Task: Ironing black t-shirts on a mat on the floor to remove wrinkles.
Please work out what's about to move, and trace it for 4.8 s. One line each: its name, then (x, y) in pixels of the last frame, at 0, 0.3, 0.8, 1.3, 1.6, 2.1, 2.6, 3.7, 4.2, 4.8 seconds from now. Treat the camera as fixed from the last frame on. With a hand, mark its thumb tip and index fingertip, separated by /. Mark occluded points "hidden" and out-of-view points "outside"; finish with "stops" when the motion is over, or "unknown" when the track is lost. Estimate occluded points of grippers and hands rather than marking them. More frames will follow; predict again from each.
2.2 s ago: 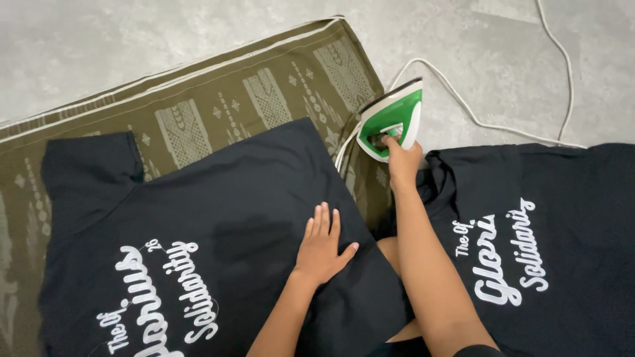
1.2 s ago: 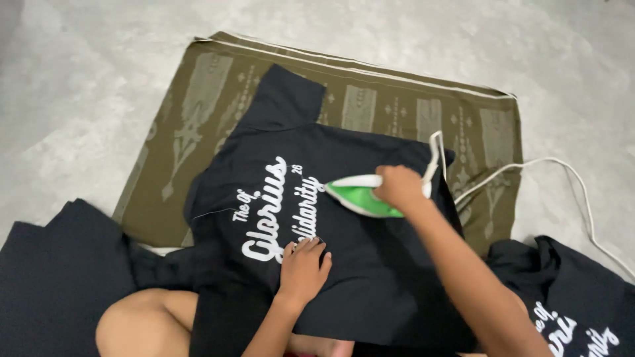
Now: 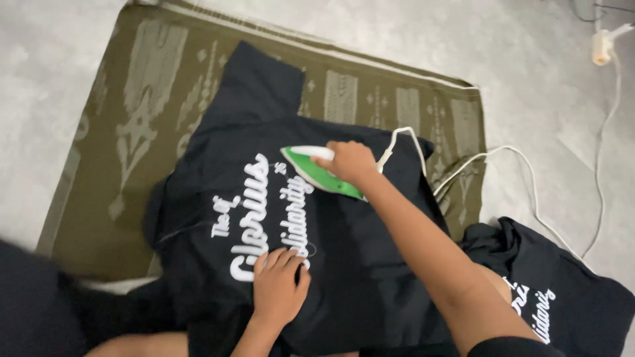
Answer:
green and white iron: (327, 172) (382, 162) (414, 156) (390, 148) (369, 144) (363, 145) (419, 152) (415, 145) (406, 146) (382, 144)
left hand: (305, 268)/(302, 259) (303, 270)/(309, 264) (300, 275)/(310, 270) (298, 275)/(308, 271) (297, 275)/(307, 271) (297, 275)/(307, 271) (316, 210)/(309, 197) (249, 166)/(228, 143) (232, 183)/(209, 162) (235, 183)/(210, 161)
right hand: (317, 157)/(334, 152) (374, 145)/(390, 145) (406, 143)/(425, 143) (377, 139)/(397, 134) (355, 138)/(376, 131) (350, 136)/(368, 132) (409, 146)/(426, 140) (408, 141)/(425, 135) (398, 143)/(415, 135) (369, 139)/(392, 139)

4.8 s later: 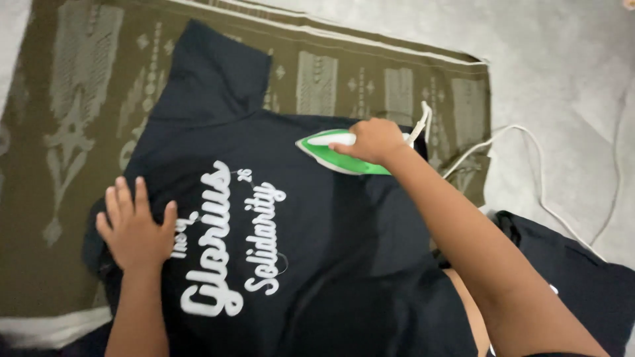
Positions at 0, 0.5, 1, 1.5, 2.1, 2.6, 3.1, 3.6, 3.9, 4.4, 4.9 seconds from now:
green and white iron: (349, 152) (417, 155) (352, 191) (336, 189) (373, 177) (401, 181) (346, 168) (312, 169) (305, 178) (235, 167) (181, 167)
left hand: (170, 206)/(136, 181) (172, 205)/(137, 182) (172, 199)/(138, 176) (168, 196)/(137, 176) (171, 198)/(139, 177) (171, 201)/(136, 177) (169, 201)/(137, 179) (179, 231)/(137, 198) (183, 263)/(134, 245) (184, 262)/(129, 245) (186, 262)/(126, 244)
right hand: (334, 147)/(361, 145) (411, 151)/(437, 147) (346, 199)/(372, 188) (326, 193)/(349, 181) (364, 173)/(388, 167) (391, 183)/(412, 171) (333, 165)/(358, 159) (298, 166)/(325, 157) (293, 183)/(316, 165) (216, 175)/(244, 150) (152, 170)/(190, 145)

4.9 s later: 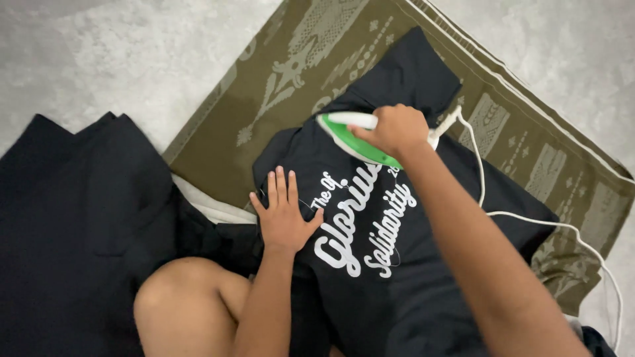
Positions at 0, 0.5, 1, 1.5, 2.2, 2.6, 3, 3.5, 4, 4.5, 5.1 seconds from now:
green and white iron: (365, 138) (360, 141) (456, 178) (526, 225) (525, 223) (474, 206) (404, 181) (357, 165) (354, 162) (344, 162) (339, 162)
right hand: (349, 129)/(377, 125) (344, 142)/(368, 131) (451, 158)/(473, 171) (529, 207)/(548, 224) (520, 218)/(540, 221) (467, 206)/(485, 206) (393, 179)/(412, 180) (346, 157)/(370, 155) (341, 167)/(361, 150) (331, 157)/(358, 149) (322, 155)/(351, 149)

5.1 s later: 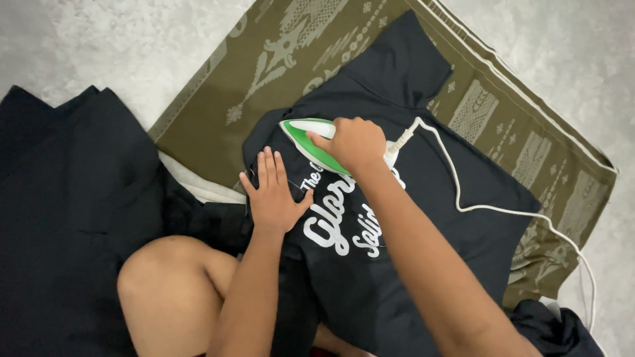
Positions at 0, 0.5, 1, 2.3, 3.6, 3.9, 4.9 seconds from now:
green and white iron: (327, 145) (324, 150) (325, 144) (519, 222) (515, 187) (454, 166) (556, 226)
left hand: (308, 192)/(275, 153) (307, 192)/(275, 153) (309, 190)/(276, 152) (319, 191)/(286, 152) stops
right hand: (310, 137)/(340, 132) (306, 146)/(335, 132) (306, 134)/(338, 132) (518, 210)/(541, 226) (513, 181)/(537, 191) (448, 159)/(473, 160) (560, 207)/(584, 224)

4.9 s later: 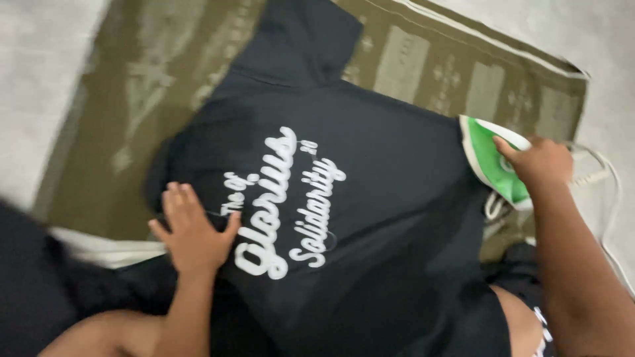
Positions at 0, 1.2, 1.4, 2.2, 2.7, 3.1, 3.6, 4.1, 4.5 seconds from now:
green and white iron: (501, 164) (362, 166) (360, 174) (447, 202) (473, 205) (432, 183) (326, 96) (320, 52) (305, 46)
right hand: (498, 143)/(528, 153) (345, 164)/(370, 159) (343, 178)/(366, 169) (440, 195)/(463, 195) (472, 194)/(493, 194) (422, 176)/(450, 179) (314, 92)/(350, 95) (301, 25)/(339, 31) (286, 18)/(323, 19)

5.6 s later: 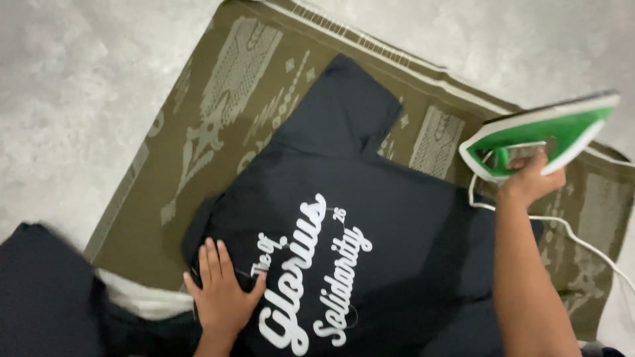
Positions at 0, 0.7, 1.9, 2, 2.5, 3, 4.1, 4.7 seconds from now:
green and white iron: (536, 137) (544, 136) (544, 136) (544, 136) (544, 136) (544, 136) (524, 136) (328, 157)
left hand: (261, 275)/(214, 242) (353, 172)/(349, 140) (350, 172)/(341, 139) (350, 172)/(340, 139) (350, 172)/(340, 138) (350, 172)/(341, 138) (317, 233)/(297, 202) (314, 240)/(293, 209)
right hand: (536, 146)/(541, 145) (428, 138)/(454, 130) (383, 137)/(386, 145) (381, 145)/(387, 149) (386, 138)/(382, 137) (396, 119)/(393, 123) (508, 161)/(537, 153) (328, 150)/(319, 131)

